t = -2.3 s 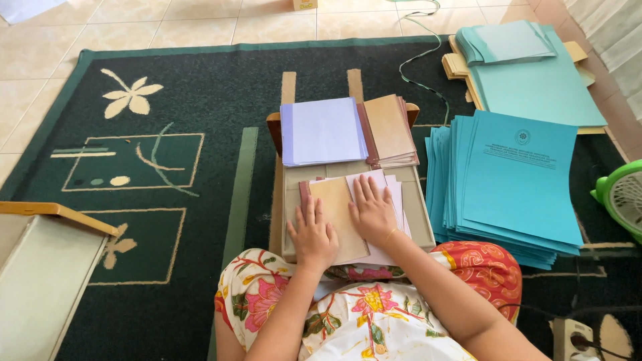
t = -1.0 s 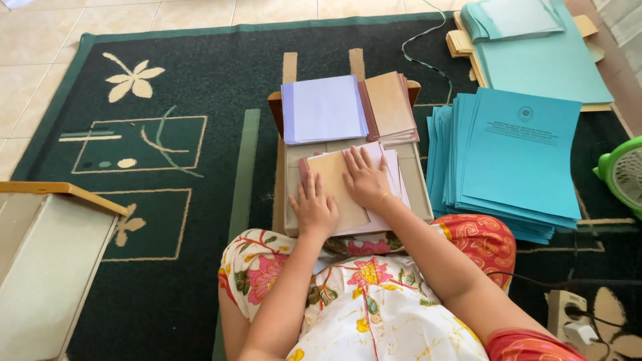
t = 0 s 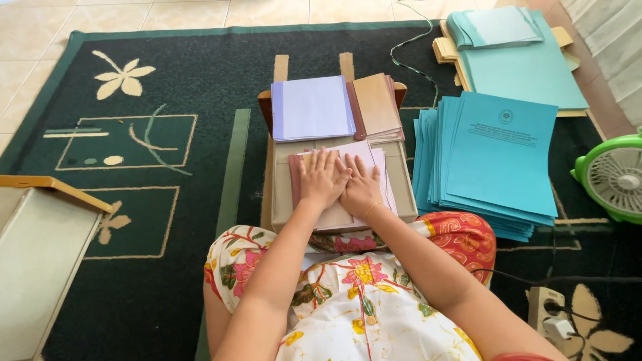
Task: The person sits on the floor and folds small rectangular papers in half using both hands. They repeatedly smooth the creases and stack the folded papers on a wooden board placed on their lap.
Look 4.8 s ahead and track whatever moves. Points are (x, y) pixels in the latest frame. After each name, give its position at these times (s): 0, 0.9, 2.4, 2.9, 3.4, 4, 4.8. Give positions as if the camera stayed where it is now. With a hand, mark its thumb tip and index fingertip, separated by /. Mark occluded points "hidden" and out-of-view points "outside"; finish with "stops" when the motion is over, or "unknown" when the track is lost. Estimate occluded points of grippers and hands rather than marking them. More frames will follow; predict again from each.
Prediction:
folded tan paper with maroon edge: (324, 188) (325, 188) (323, 186) (323, 185) (316, 185) (334, 163) (372, 98)
left hand: (350, 173)/(334, 152) (331, 172)/(302, 157) (345, 174)/(321, 152) (338, 200)/(303, 180) (310, 200)/(286, 177) (334, 178)/(313, 157) (333, 192)/(315, 173)
right hand: (339, 182)/(336, 161) (339, 180)/(337, 161) (340, 180)/(338, 159) (338, 179)/(339, 158) (327, 187)/(344, 162) (338, 183)/(356, 147) (367, 119)/(392, 92)

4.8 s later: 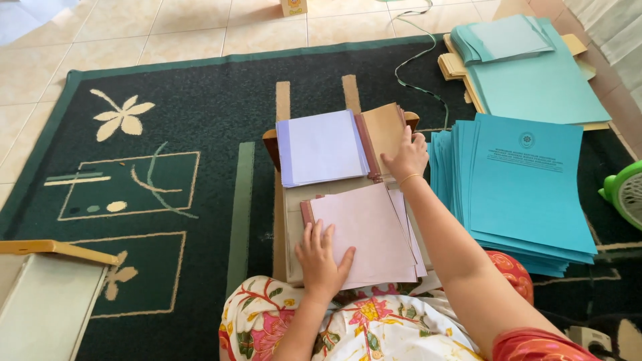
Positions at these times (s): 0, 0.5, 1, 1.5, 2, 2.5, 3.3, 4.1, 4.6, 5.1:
left hand: (354, 249)/(333, 228) (339, 245)/(332, 227) (338, 247)/(330, 225) (338, 248)/(328, 224) (338, 248)/(328, 225) (338, 249)/(326, 226) (335, 237)/(325, 216) (364, 229)/(348, 205) (344, 225)/(319, 202) (354, 216)/(342, 190)
right hand: (381, 157)/(407, 128) (373, 182)/(374, 165) (340, 233)/(340, 205) (362, 256)/(362, 227) (369, 218)/(369, 194) (344, 234)/(337, 209) (374, 249)/(373, 225) (375, 223)/(378, 198) stops

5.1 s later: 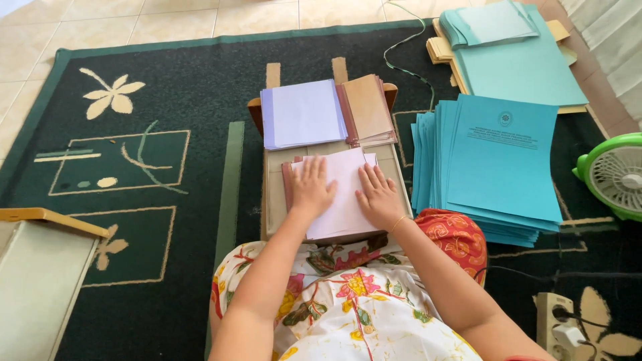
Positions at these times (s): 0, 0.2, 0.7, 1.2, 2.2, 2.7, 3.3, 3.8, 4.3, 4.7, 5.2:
pink and tan paper with maroon edge: (333, 195) (333, 195) (333, 195) (333, 195) (333, 195) (333, 195) (339, 196) (352, 193) (329, 196) stops
left hand: (336, 185)/(325, 161) (308, 180)/(290, 161) (349, 208)/(338, 182) (310, 195)/(286, 177) (334, 215)/(313, 191) (327, 180)/(312, 160) (323, 206)/(301, 183) (333, 205)/(312, 181) (317, 198)/(308, 176) (326, 204)/(318, 180) (326, 203)/(316, 179)
right hand: (355, 192)/(358, 170) (356, 192)/(358, 170) (356, 192)/(359, 169) (356, 192)/(360, 169) (356, 192)/(358, 170) (356, 193)/(359, 170) (367, 183)/(372, 173) (390, 172)/(395, 171) (332, 202)/(330, 183) (328, 193)/(329, 173) (345, 191)/(353, 168)

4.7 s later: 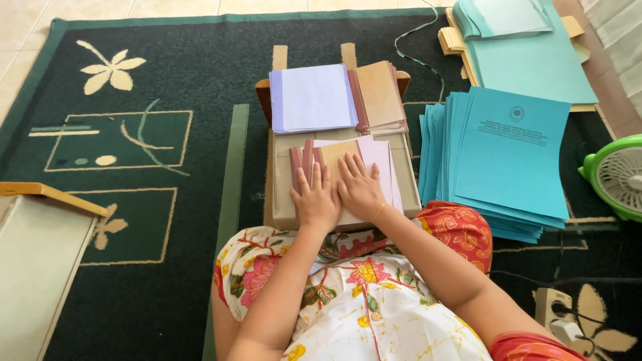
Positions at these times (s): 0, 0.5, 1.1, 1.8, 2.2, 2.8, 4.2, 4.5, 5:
left hand: (335, 191)/(327, 167) (336, 190)/(325, 165) (334, 190)/(323, 165) (334, 190)/(322, 165) (334, 190)/(323, 164) (337, 188)/(322, 165) (328, 184)/(314, 162) (348, 195)/(343, 170) (323, 188)/(311, 167)
right hand: (338, 181)/(339, 160) (355, 179)/(363, 156) (347, 152)/(353, 132) (338, 157)/(343, 136) (354, 200)/(359, 175) (349, 169)/(355, 148) stops

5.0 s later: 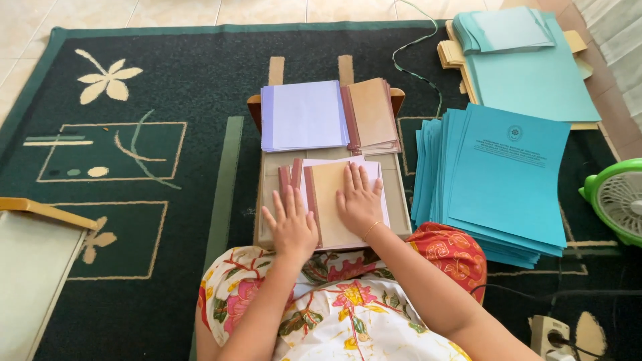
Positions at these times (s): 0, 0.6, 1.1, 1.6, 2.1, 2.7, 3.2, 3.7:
pink and tan paper with maroon edge: (335, 205) (335, 204) (336, 202) (334, 198) (333, 196) (373, 109) (363, 113) (364, 111)
left hand: (310, 213)/(298, 190) (313, 198)/(296, 177) (337, 205)/(337, 178) (322, 211)/(307, 184) (323, 211)/(305, 183) (325, 212)/(303, 184) (326, 213)/(304, 183) (323, 221)/(300, 193)
right hand: (338, 193)/(346, 169) (338, 193)/(346, 169) (339, 192)/(347, 169) (342, 193)/(350, 170) (341, 210)/(363, 183) (385, 128)/(397, 108) (376, 131)/(377, 128) (340, 219)/(343, 197)

